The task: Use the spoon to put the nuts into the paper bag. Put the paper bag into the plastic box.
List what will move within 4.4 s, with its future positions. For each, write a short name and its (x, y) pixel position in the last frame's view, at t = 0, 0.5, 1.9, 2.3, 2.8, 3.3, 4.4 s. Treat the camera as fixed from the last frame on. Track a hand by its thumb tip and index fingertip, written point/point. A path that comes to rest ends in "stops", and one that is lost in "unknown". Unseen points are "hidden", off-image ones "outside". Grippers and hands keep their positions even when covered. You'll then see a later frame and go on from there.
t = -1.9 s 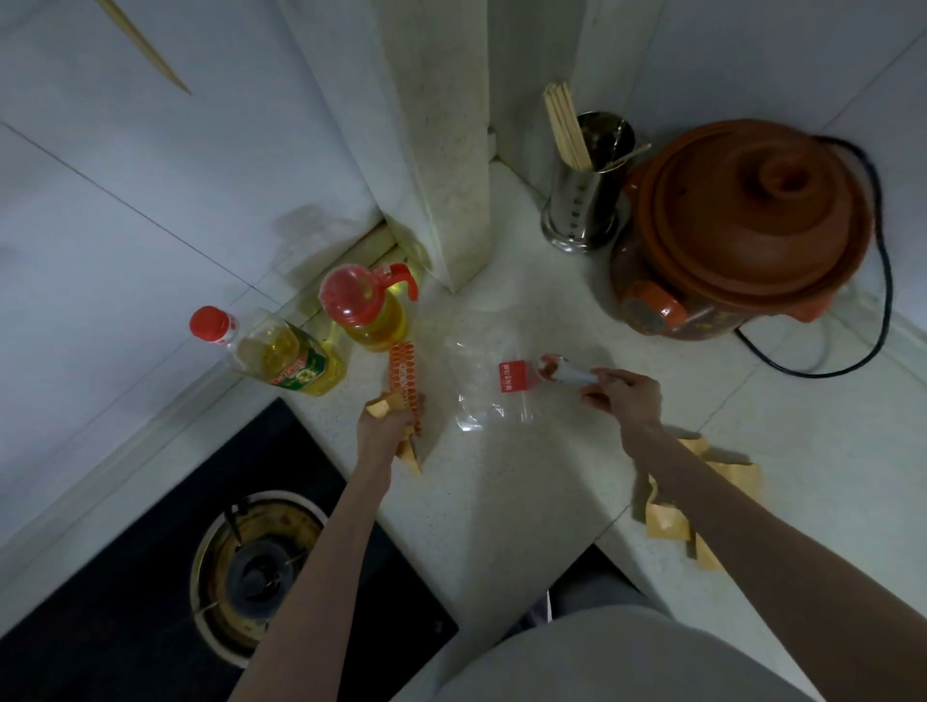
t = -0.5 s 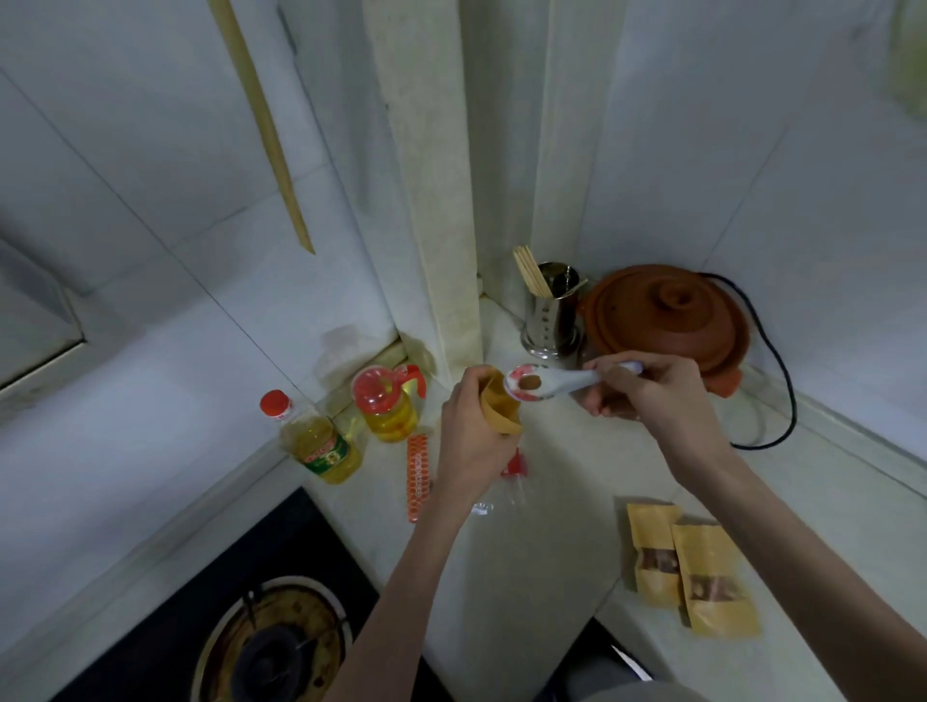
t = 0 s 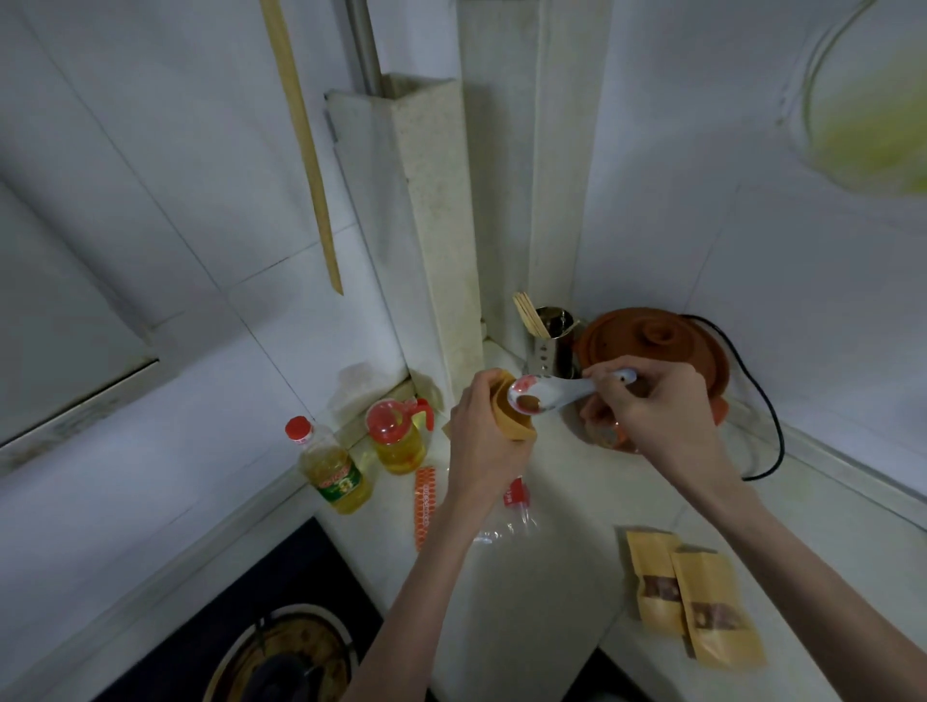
white ceramic spoon with red pattern: (562, 391) (584, 394) (711, 531) outside outside outside outside
brown paper bag with window: (508, 411) (542, 419) (565, 575) (656, 574) (839, 582) outside outside
left hand: (534, 424)/(510, 380) (571, 431)/(544, 380) (574, 564)/(573, 539) (669, 562)/(666, 549) (851, 573)/(854, 551) outside outside
right hand: (603, 374)/(583, 378) (619, 388)/(600, 382) (756, 506)/(729, 520) outside outside outside outside

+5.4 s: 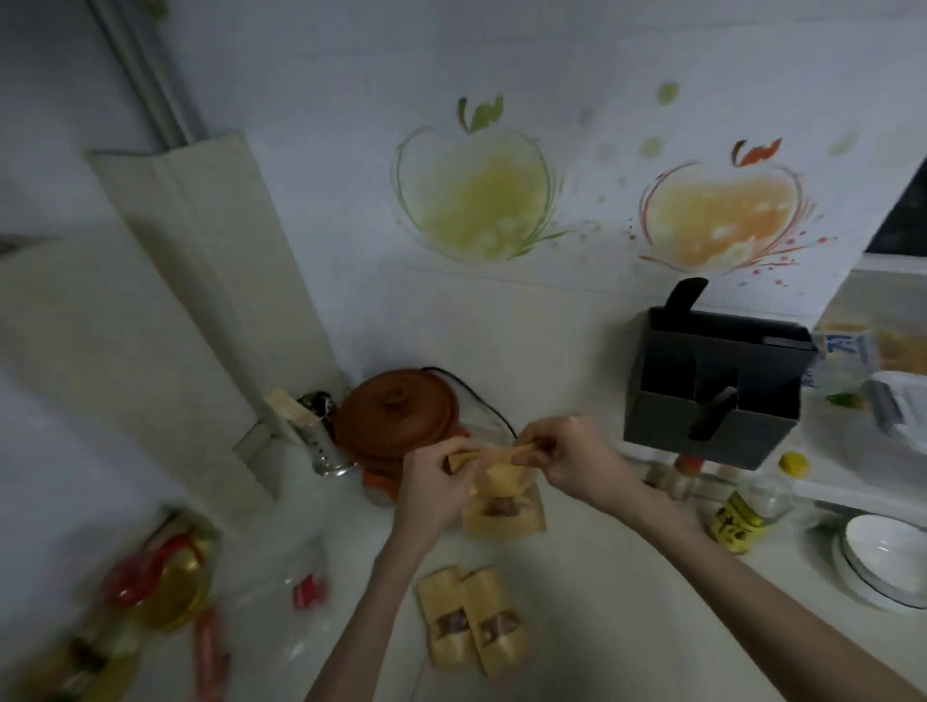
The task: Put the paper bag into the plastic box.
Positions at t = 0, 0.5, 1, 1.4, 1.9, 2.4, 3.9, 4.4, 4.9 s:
brown paper bag with window: (501, 492) (400, 548) (379, 614) (362, 614) (347, 636) (421, 639) (554, 560) stops
brown paper bag with window: (497, 622) (497, 622) (497, 622) (497, 622) (497, 622) (497, 622) (500, 615) (480, 587) (433, 494)
left hand: (489, 456)/(492, 454) (372, 522)/(373, 517) (342, 586)/(347, 581) (337, 590)/(338, 593) (305, 595)/(303, 593) (372, 614)/(379, 601) (466, 599)/(456, 576) (457, 575)/(462, 568) (419, 471)/(416, 441)
right hand: (514, 457)/(516, 455) (420, 508)/(405, 515) (403, 563)/(382, 574) (369, 581)/(355, 583) (343, 578)/(330, 583) (421, 652)/(430, 636) (505, 584)/(509, 565) (481, 558)/(487, 553) (434, 466)/(433, 466)

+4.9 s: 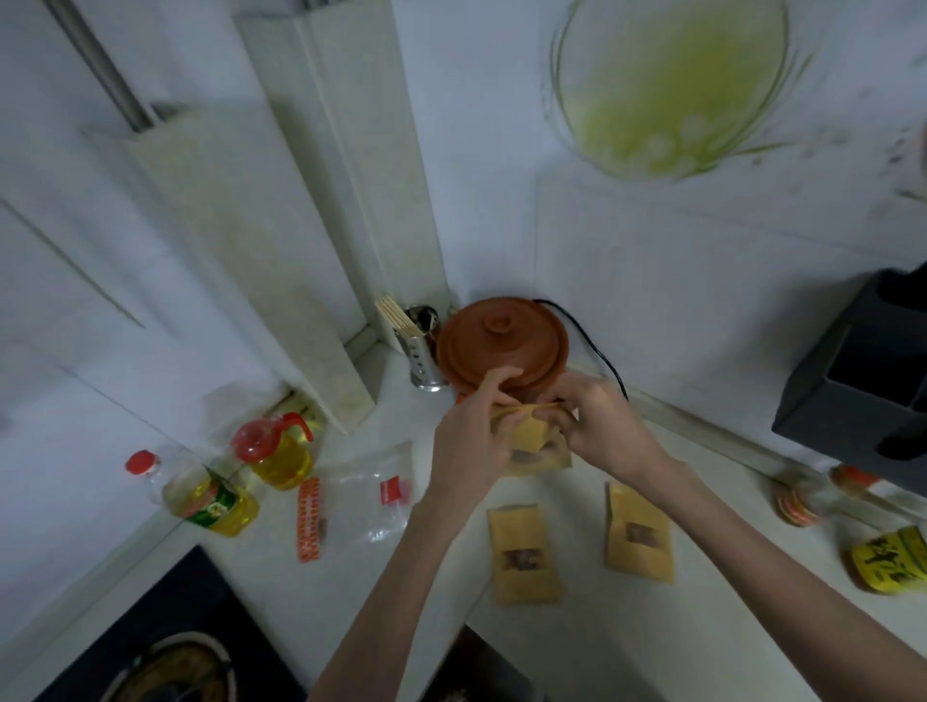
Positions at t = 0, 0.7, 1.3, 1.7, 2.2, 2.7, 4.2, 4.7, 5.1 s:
brown paper bag with window: (533, 440) (531, 428) (530, 432) (532, 444) (532, 459) (533, 478) (611, 560) stops
left hand: (523, 413)/(526, 381) (514, 392)/(517, 386) (508, 393)/(514, 397) (510, 409)/(511, 413) (511, 417)/(510, 419) (504, 443)/(507, 444) (506, 538)/(501, 515) (508, 539)/(492, 507) (511, 522)/(510, 520)
right hand: (540, 411)/(538, 410) (541, 410)/(542, 399) (556, 406)/(544, 404) (564, 419)/(549, 415) (551, 429)/(540, 430) (555, 443)/(546, 448) (614, 527)/(598, 511) (553, 546)/(552, 523) (549, 526)/(542, 512)

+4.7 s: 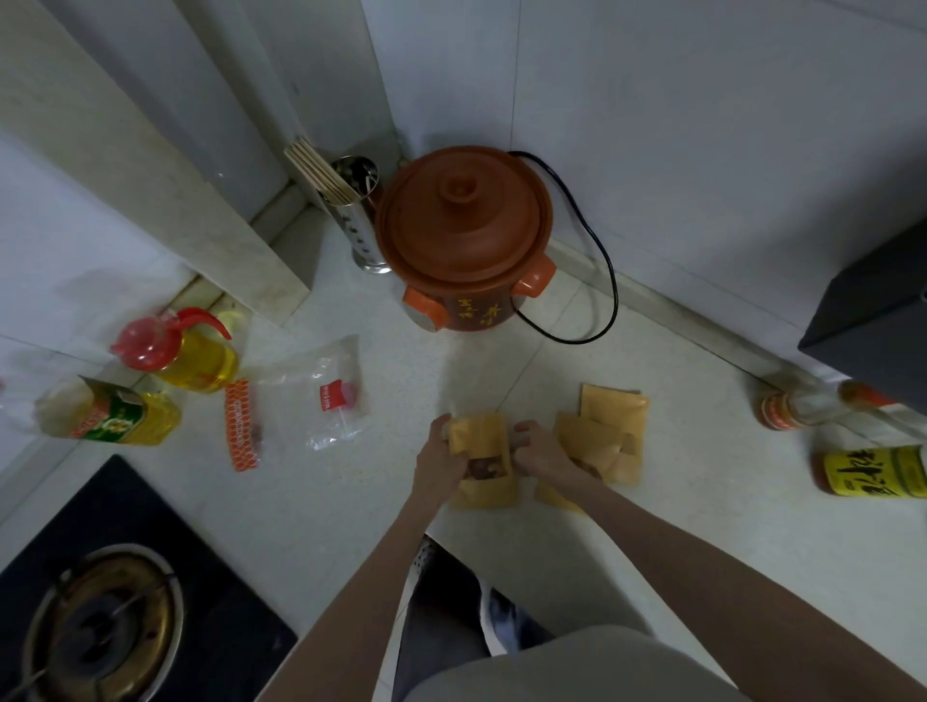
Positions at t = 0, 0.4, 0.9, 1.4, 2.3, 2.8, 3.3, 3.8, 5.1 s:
brown paper bag with window: (482, 462) (491, 459) (513, 401) (620, 403) (666, 586) (655, 621) (587, 537) (541, 547) hidden
left hand: (465, 451)/(449, 415) (469, 435)/(468, 432) (488, 380)/(492, 370) (609, 327)/(606, 325) (637, 443)/(641, 461) (660, 499)/(677, 512) (548, 468)/(559, 466) (534, 504)/(548, 483) outside
right hand: (515, 459)/(516, 430) (511, 439)/(505, 421) (521, 381)/(525, 375) (617, 359)/(624, 343) (728, 523)/(697, 491) (709, 570)/(691, 530) (682, 582)/(663, 531) outside outside

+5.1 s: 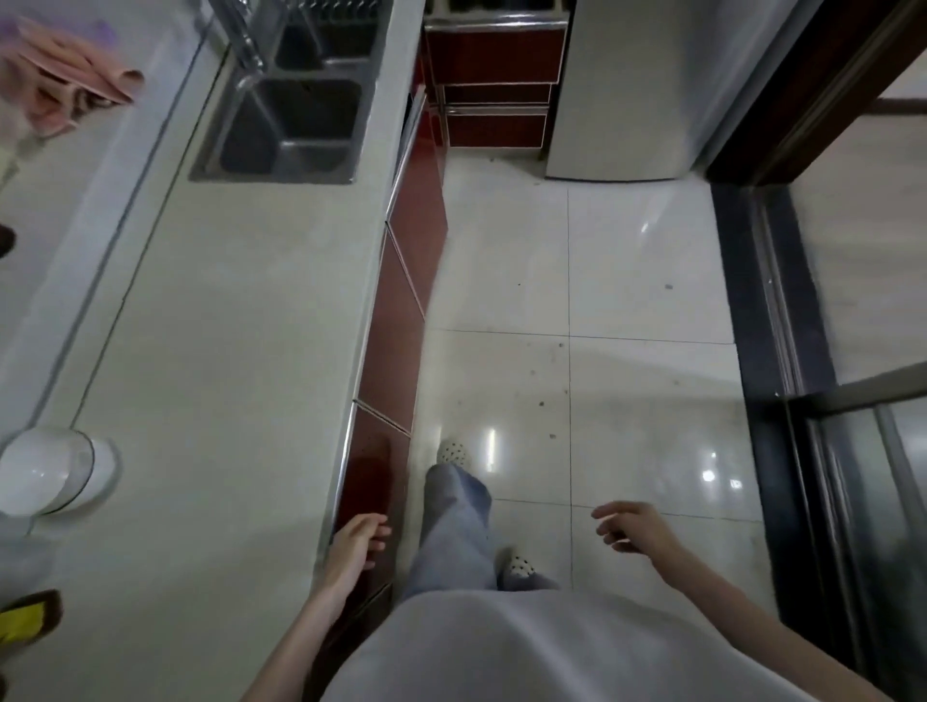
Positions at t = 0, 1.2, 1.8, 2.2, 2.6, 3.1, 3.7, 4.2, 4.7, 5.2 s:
left hand: (374, 523)/(387, 523) (439, 151)/(449, 156) (412, 50)/(419, 44) (384, 36)/(391, 28) (374, 42)/(381, 33) (393, 39)/(396, 39) (401, 32)/(405, 32) (447, 90)/(443, 87) (557, 181)/(546, 176) (565, 248)/(552, 244)
right hand: (615, 534)/(597, 525) (624, 159)/(607, 157) (587, 82)/(573, 85) (561, 52)/(547, 59) (518, 3)/(506, 9) outside outside/(512, 5) (455, 17)/(453, 24) (431, 94)/(435, 100) (413, 158)/(420, 171)

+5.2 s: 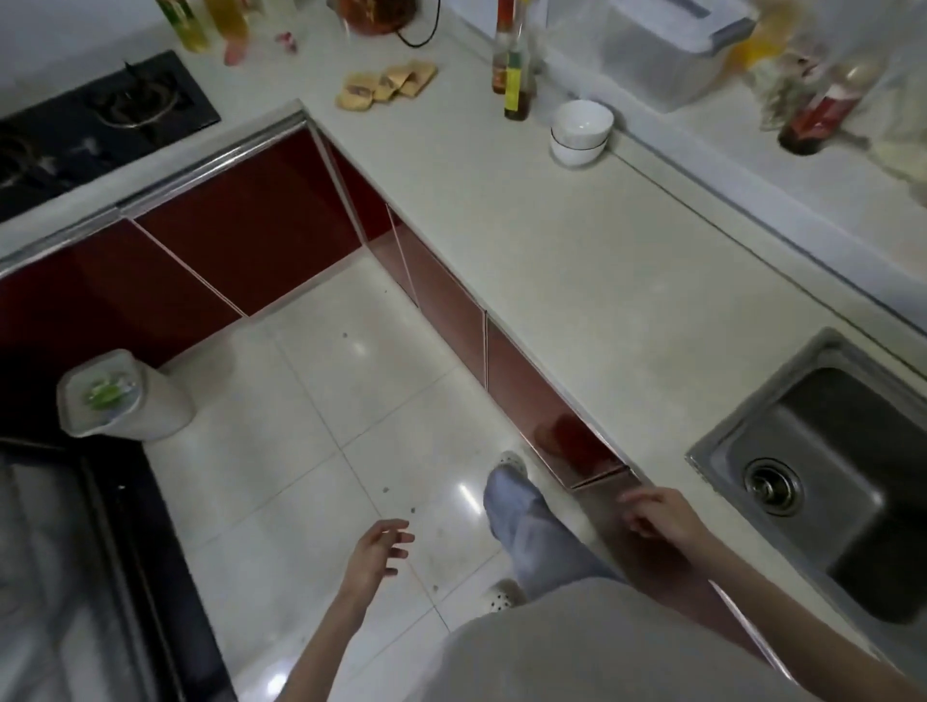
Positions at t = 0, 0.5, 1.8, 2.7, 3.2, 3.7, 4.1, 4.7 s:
clear plastic box with white lid and gray handle: (674, 39) (674, 39) (668, 14) (678, 31) (668, 34) (538, 12) (377, 34) (252, 70)
left hand: (391, 538)/(408, 533) (372, 363)/(386, 359) (601, 4)/(605, 4) outside outside outside (303, 8)/(320, 40) (177, 56)/(202, 82)
right hand: (642, 518)/(618, 511) (607, 431)/(595, 429) (697, 74)/(703, 69) (753, 8)/(747, 30) outside/(764, 23) outside/(612, 18) outside/(444, 29) (319, 53)/(309, 65)

